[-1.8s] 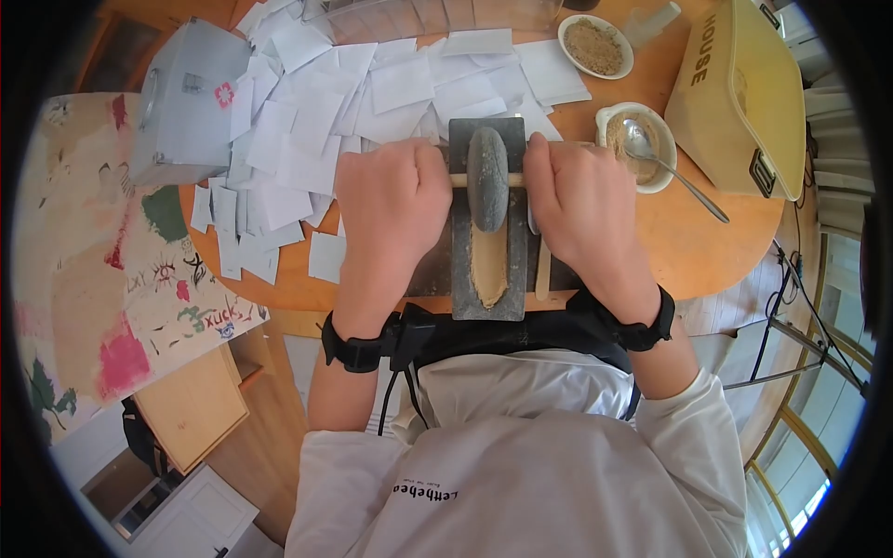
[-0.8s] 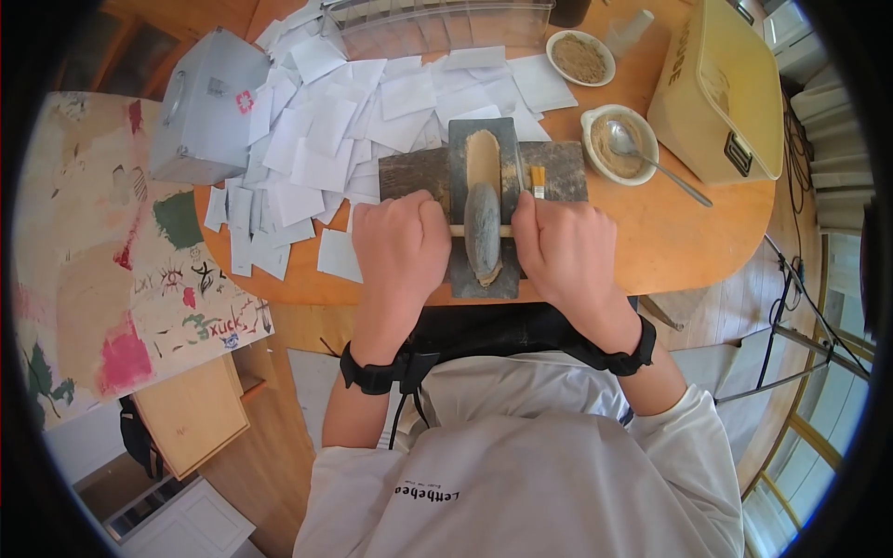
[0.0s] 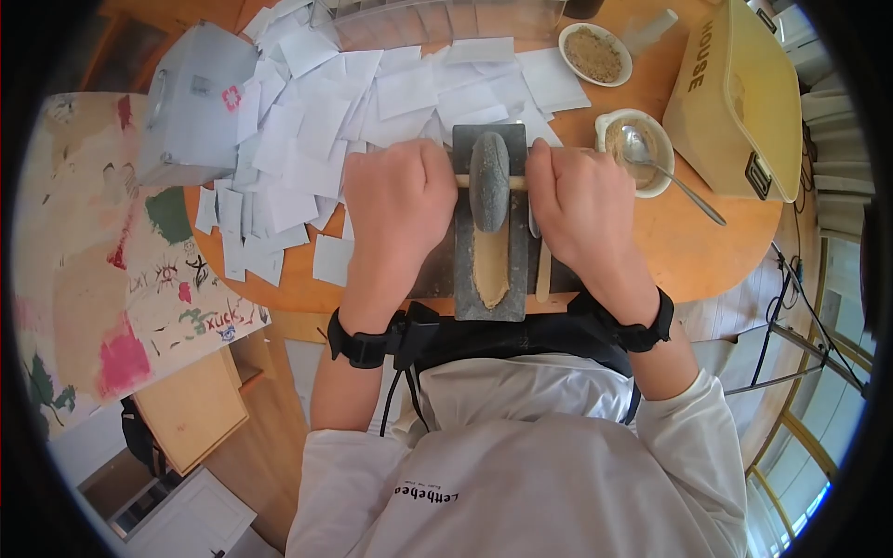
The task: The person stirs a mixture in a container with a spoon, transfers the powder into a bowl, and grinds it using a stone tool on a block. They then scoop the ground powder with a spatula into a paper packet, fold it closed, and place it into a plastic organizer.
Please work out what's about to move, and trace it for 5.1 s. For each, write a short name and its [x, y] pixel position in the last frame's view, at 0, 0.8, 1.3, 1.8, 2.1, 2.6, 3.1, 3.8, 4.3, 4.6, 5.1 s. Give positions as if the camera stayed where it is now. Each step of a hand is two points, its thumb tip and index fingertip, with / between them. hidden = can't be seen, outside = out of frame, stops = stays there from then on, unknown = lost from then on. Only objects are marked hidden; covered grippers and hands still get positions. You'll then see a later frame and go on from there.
stone grinding wheel with wooden axle: [488, 181] [486, 250] [484, 240] [488, 243] [489, 236] [491, 228] [456, 237] [386, 213] [398, 202] stops
left hand: [428, 151]/[428, 181] [428, 222]/[428, 249] [428, 217]/[431, 244] [425, 219]/[432, 242] [428, 205]/[428, 240] [429, 202]/[432, 241] [374, 214]/[401, 248] [326, 218]/[355, 243] [350, 194]/[360, 233] [354, 190]/[359, 228] [335, 201]/[336, 203]
right hand: [532, 147]/[547, 187] [531, 229]/[543, 263] [534, 218]/[544, 254] [530, 220]/[542, 252] [530, 214]/[542, 245] [601, 235]/[607, 271] [617, 276]/[624, 309] [632, 278]/[636, 309] [630, 274]/[634, 305] stops

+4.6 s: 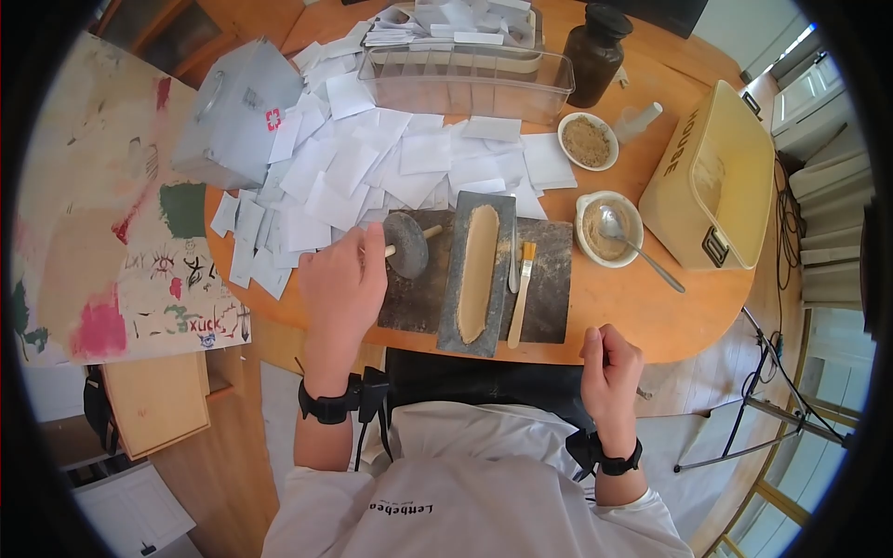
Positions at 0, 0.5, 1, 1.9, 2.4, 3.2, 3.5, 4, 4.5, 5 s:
white paper packet: [350, 165] [350, 165] [350, 165] [350, 165] [350, 165] [352, 158] [354, 143] [355, 170] [337, 157] [349, 162]
thin metal spatula: [513, 258] [513, 258] [513, 258] [513, 258] [513, 258] [513, 258] [513, 258] [518, 235] [522, 215] [525, 198]
left hand: [374, 226]/[369, 259] [359, 231]/[356, 234] [645, 387]/[669, 303] [687, 393]/[727, 312] [328, 216]/[304, 179] [363, 181]/[336, 133] [362, 169]/[336, 120] [367, 185]/[331, 149] [361, 179]/[323, 139] [364, 188]/[330, 141]
right hand: [590, 328]/[594, 356] [589, 327]/[591, 352] [641, 335]/[568, 252] [732, 405]/[689, 308] [651, 393]/[628, 366] [616, 388]/[606, 378] [608, 367]/[602, 352] [605, 305]/[602, 283] [530, 198]/[518, 185] [517, 203]/[513, 200]

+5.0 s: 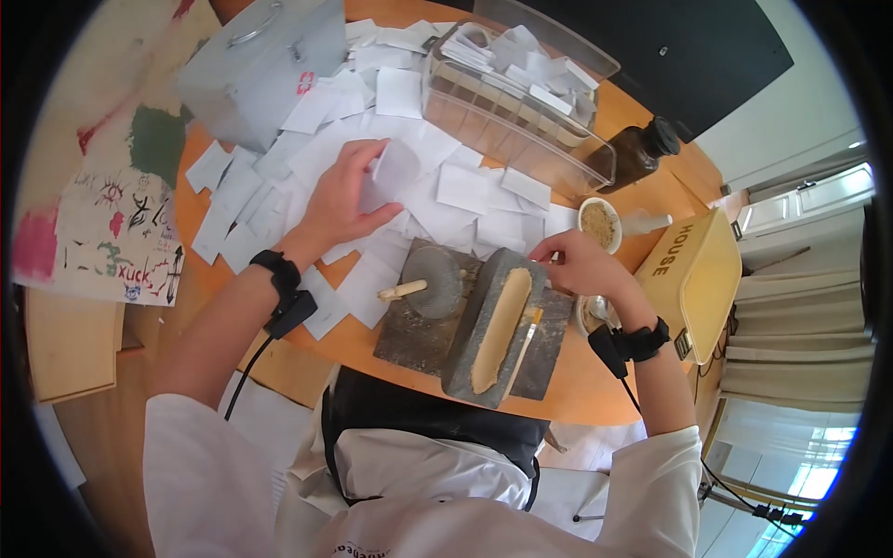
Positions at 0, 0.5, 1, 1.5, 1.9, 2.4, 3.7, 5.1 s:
white paper packet: [392, 170] [396, 169] [399, 166] [399, 165] [398, 169] [404, 179] [412, 199] [406, 185]
thin metal spatula: [543, 265] [566, 277] [574, 257] [566, 253] [539, 266] [524, 289] [482, 174] [569, 255]
left hand: [396, 203]/[385, 140] [396, 202]/[388, 141] [396, 200]/[389, 141] [392, 200]/[386, 141] [392, 202]/[388, 141] [394, 210]/[397, 148] [405, 230]/[412, 175] [400, 217]/[397, 164]
right hand: [537, 268]/[530, 263] [591, 248]/[589, 248] [617, 226]/[618, 220] [599, 222]/[600, 215] [563, 233]/[563, 225] [545, 245]/[538, 239] [523, 141]/[520, 142] [599, 217]/[594, 209]

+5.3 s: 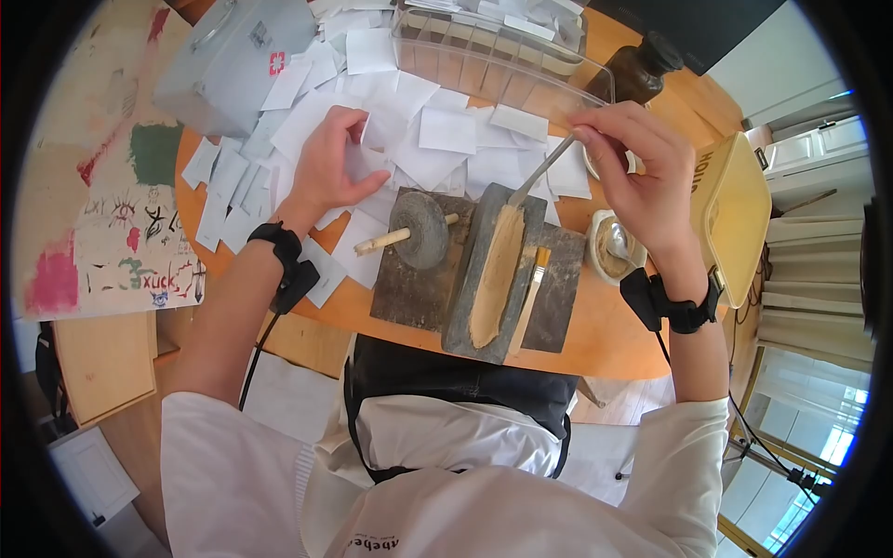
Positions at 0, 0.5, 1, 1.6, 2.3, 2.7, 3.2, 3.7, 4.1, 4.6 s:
thin metal spatula: [541, 170] [517, 225] [516, 232] [533, 190] [441, 99] [382, 118] [541, 151] [545, 185] [512, 243] [527, 215]
right hand: [583, 128]/[574, 121] [542, 177]/[537, 172] [538, 178]/[532, 180] [556, 144]/[550, 142] [476, 51]/[479, 53] [411, 77]/[402, 72] [594, 103]/[586, 91] [576, 144]/[571, 136] [534, 189]/[528, 183] [547, 165]/[541, 164]

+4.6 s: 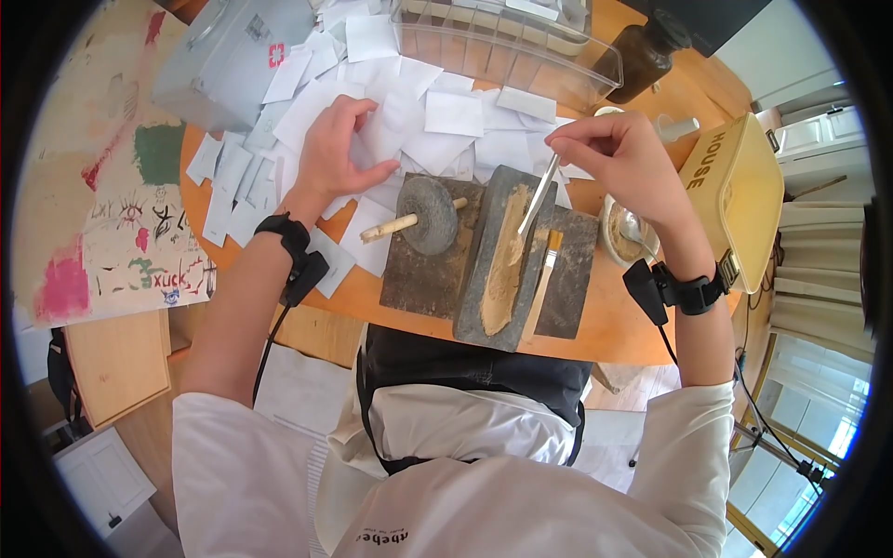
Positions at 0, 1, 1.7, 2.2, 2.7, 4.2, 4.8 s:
white paper packet: [386, 130] [384, 134] [384, 129] [304, 63] [466, 233] [570, 376] [557, 399]
thin metal spatula: [537, 197] [428, 78] [548, 155] [530, 208] [526, 202] stops
left hand: [392, 161]/[374, 108] [392, 164]/[371, 109] [391, 156]/[369, 105] [329, 108]/[296, 58] [476, 280]/[410, 191] [552, 363]/[553, 328] [554, 400]/[566, 370]
right hand: [557, 144]/[551, 144] [460, 29]/[464, 29] [603, 103]/[594, 90] [558, 158]/[547, 146] [591, 245]/[599, 191] [575, 386]/[596, 323] [582, 377]/[587, 363]

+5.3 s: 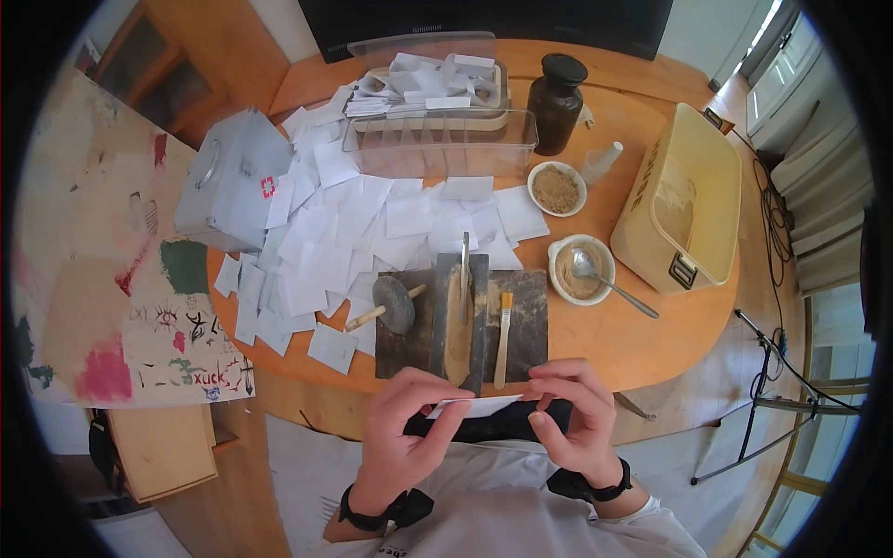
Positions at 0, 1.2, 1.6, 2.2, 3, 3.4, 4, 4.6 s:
white paper packet: [477, 407] [546, 433] [541, 435] [527, 424] [530, 422] [534, 422] [538, 427] [540, 427]
left hand: [461, 401]/[462, 395] [533, 436]/[552, 426] [526, 436]/[547, 430] [497, 425]/[512, 423] [498, 423]/[509, 424] [503, 426]/[515, 424] [505, 429]/[517, 427] [507, 432]/[517, 427]
right hand: [529, 412]/[529, 384] [550, 423]/[549, 418] [547, 425]/[543, 421] [541, 440]/[558, 378] [614, 365]/[606, 369] [609, 362]/[608, 352] [596, 381]/[589, 401] [585, 382]/[575, 382]

